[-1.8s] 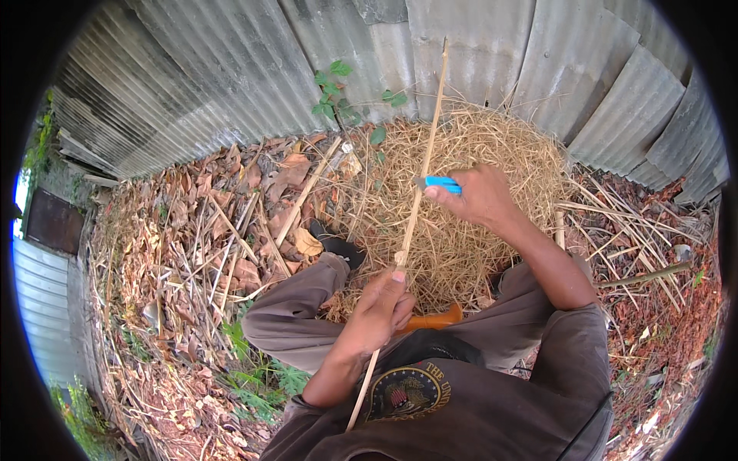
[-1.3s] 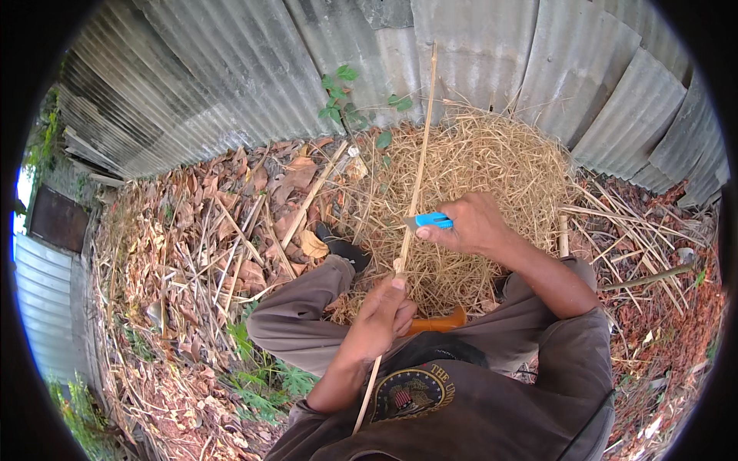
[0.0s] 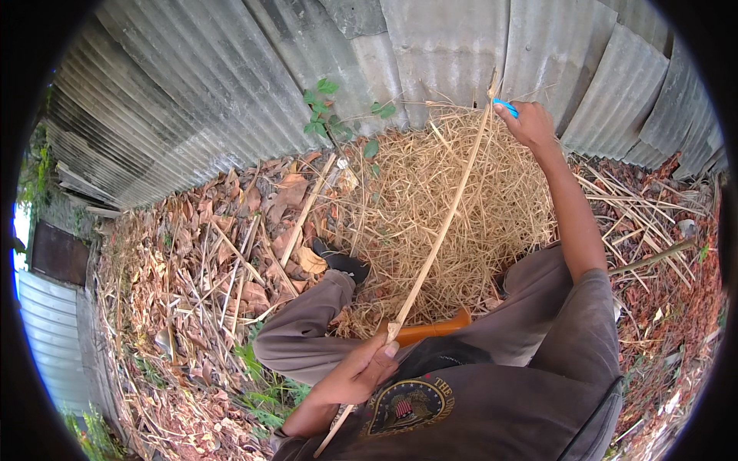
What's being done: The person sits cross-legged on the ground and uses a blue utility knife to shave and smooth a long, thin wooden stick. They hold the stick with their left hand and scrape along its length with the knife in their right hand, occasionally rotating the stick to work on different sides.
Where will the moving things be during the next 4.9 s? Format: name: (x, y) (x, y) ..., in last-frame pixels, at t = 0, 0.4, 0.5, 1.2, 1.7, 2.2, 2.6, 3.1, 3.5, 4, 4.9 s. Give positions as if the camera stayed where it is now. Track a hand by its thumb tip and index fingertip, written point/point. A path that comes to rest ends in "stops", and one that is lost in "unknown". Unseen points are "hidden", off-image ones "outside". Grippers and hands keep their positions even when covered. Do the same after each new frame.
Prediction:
long thin wooden stick: (422, 277) (391, 295) (370, 279) (392, 247) (413, 258) (418, 253) (448, 324) (382, 238) (394, 238) (400, 231) (401, 231)
blue utility knife: (505, 107) (481, 140) (475, 148) (415, 225) (452, 147) (463, 129) (447, 164) (420, 221) (428, 191) (430, 179) (425, 189)
left hand: (392, 346)/(404, 347) (364, 357)/(372, 364) (360, 335)/(366, 346) (393, 287)/(395, 305) (407, 305)/(411, 316) (417, 314)/(416, 320) (391, 383)/(392, 382) (379, 280)/(381, 299) (395, 279)/(396, 296) (413, 290)/(411, 299) (405, 284)/(405, 286)
right hand: (490, 109)/(513, 120) (529, 120)/(548, 141) (506, 142)/(532, 157) (403, 247)/(437, 229) (430, 159)/(462, 168) (453, 124)/(480, 139) (554, 118)/(564, 136) (411, 232)/(446, 225) (410, 215)/(445, 205) (428, 159)/(462, 167) (419, 197)/(451, 185)

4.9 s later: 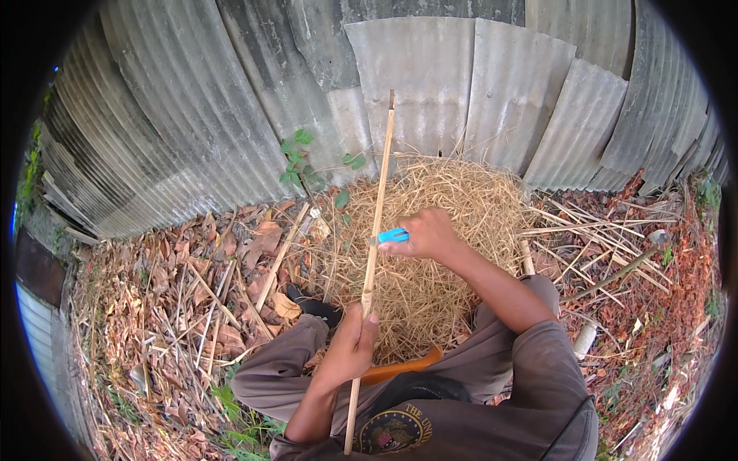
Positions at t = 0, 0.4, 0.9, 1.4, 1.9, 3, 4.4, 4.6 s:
long thin wooden stick: (370, 274) (359, 297) (371, 276) (362, 286) (386, 290) (372, 290) (385, 272) (382, 269)
blue utility knife: (392, 236) (379, 285) (393, 237) (384, 266) (419, 208) (463, 169) (407, 251) (403, 250)
left hand: (376, 322)/(376, 325) (368, 335)/(368, 339) (375, 322)/(373, 327) (371, 326)/(372, 336) (386, 335)/(388, 342) (370, 320)/(369, 333) (380, 297)/(382, 282) (375, 298)/(378, 285)
right hand: (386, 244)/(416, 232) (373, 288)/(406, 281) (380, 258)/(410, 243) (375, 275)/(407, 267) (399, 223)/(431, 232) (444, 161)/(463, 188) (394, 264)/(422, 256) (392, 262)/(421, 251)

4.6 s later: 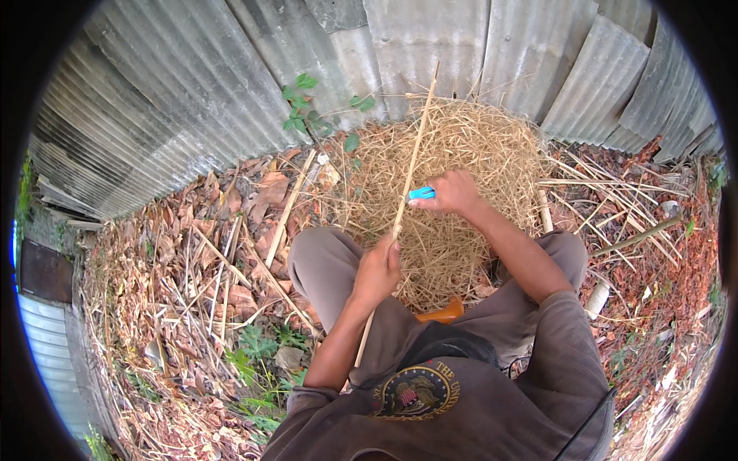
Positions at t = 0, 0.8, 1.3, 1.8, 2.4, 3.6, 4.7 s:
long thin wooden stick: (400, 214) (419, 236) (391, 216) (392, 216) (393, 223) (412, 288) (394, 208)
blue utility knife: (421, 194) (500, 117) (472, 145) (406, 228) (410, 198) (497, 123) (409, 208)
left hand: (394, 246)/(396, 232) (399, 282)/(404, 261) (383, 260)/(381, 242) (390, 254)/(391, 239) (392, 263)/(390, 245) (377, 363)/(377, 343) (391, 238)/(400, 225)
right hand: (410, 207)/(439, 195) (496, 113)/(521, 126) (462, 149)/(494, 164) (398, 243)/(432, 227) (404, 203)/(436, 200) (492, 121)/(514, 133) (402, 225)/(433, 207)

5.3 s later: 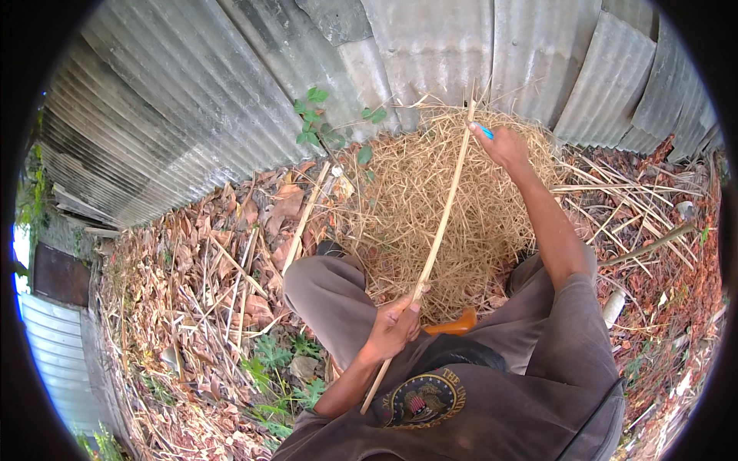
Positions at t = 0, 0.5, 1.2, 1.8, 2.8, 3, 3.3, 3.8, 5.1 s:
long thin wooden stick: (431, 258) (405, 240) (417, 253) (443, 291) (401, 231) (401, 231) (410, 234) (433, 254) (435, 272)
blue utility knife: (485, 133) (424, 225) (445, 181) (496, 118) (422, 226) (424, 213) (435, 194) (478, 124) (495, 123)
left hand: (414, 299)/(423, 283) (402, 282)/(406, 263) (409, 306)/(409, 283) (420, 357)/(420, 331) (396, 272)/(408, 252) (393, 273)/(408, 254) (400, 279)/(418, 262) (415, 314)/(434, 296) (419, 331)/(426, 310)
right hand: (459, 138)/(487, 158) (412, 246)/(446, 234) (428, 203)/(458, 196) (474, 121)/(500, 136) (413, 241)/(449, 226) (412, 235)/(448, 221) (422, 212)/(454, 200) (468, 124)/(493, 140) (468, 124)/(495, 149)

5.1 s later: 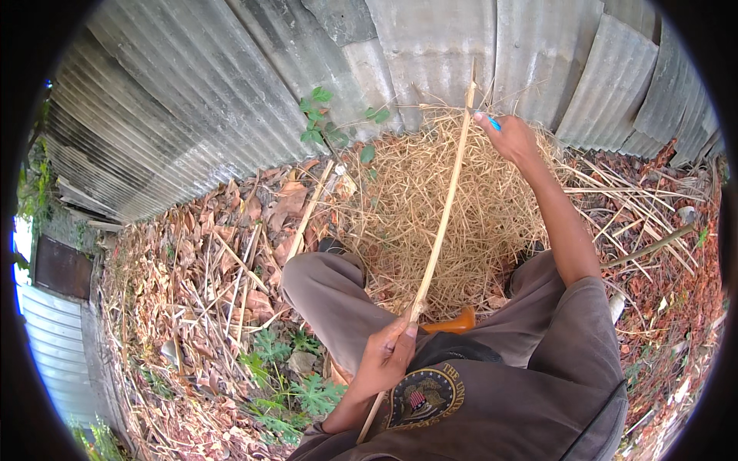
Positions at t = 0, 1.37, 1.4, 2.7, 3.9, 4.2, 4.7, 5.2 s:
long thin wooden stick: (430, 267) (391, 236) (391, 237) (409, 226) (393, 294) (390, 228) (399, 240) (398, 236)
blue utility knife: (492, 122) (413, 246) (413, 247) (434, 188) (426, 201) (424, 204) (424, 211) (418, 218)
left hand: (414, 325)/(421, 305) (376, 274)/(386, 290) (377, 274)/(387, 290) (396, 261)/(411, 281) (375, 339)/(385, 355) (384, 256)/(396, 258) (395, 269)/(394, 264) (394, 267)/(390, 252)
right hand: (465, 123)/(493, 149) (402, 268)/(434, 245) (403, 266)/(434, 242) (414, 207)/(445, 199) (558, 110)/(565, 138) (417, 205)/(451, 210) (410, 229)/(447, 225) (408, 230)/(441, 219)

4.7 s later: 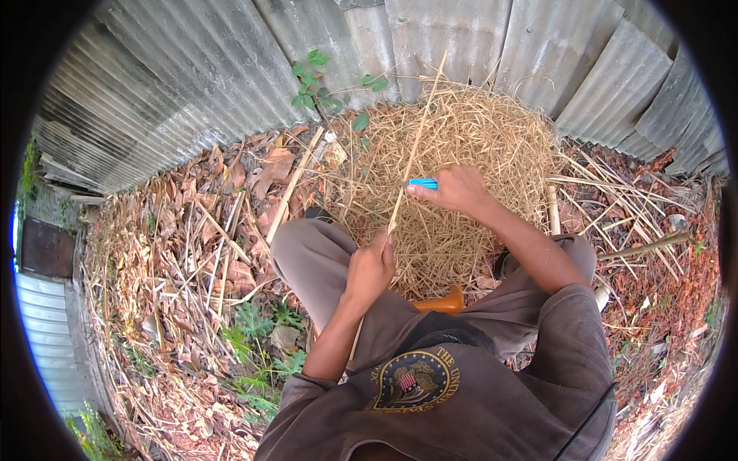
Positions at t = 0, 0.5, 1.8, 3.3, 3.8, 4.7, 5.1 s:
long thin wooden stick: (395, 212) (395, 208) (410, 218) (424, 267) (400, 228) (419, 228) (417, 276)
blue utility knife: (423, 183) (416, 190) (477, 158) (494, 120) (445, 172) (447, 165) (498, 134)
left hand: (389, 242)/(388, 237) (388, 240)/(385, 224) (401, 254)/(411, 250) (404, 322)/(409, 320) (390, 277)/(391, 262) (411, 286)/(408, 263) (389, 335)/(391, 314)
right hand: (408, 201)/(446, 200) (405, 202)/(439, 194) (466, 161)/(496, 176) (483, 118)/(507, 135) (433, 179)/(465, 187) (440, 163)/(466, 165) (487, 134)/(511, 144)

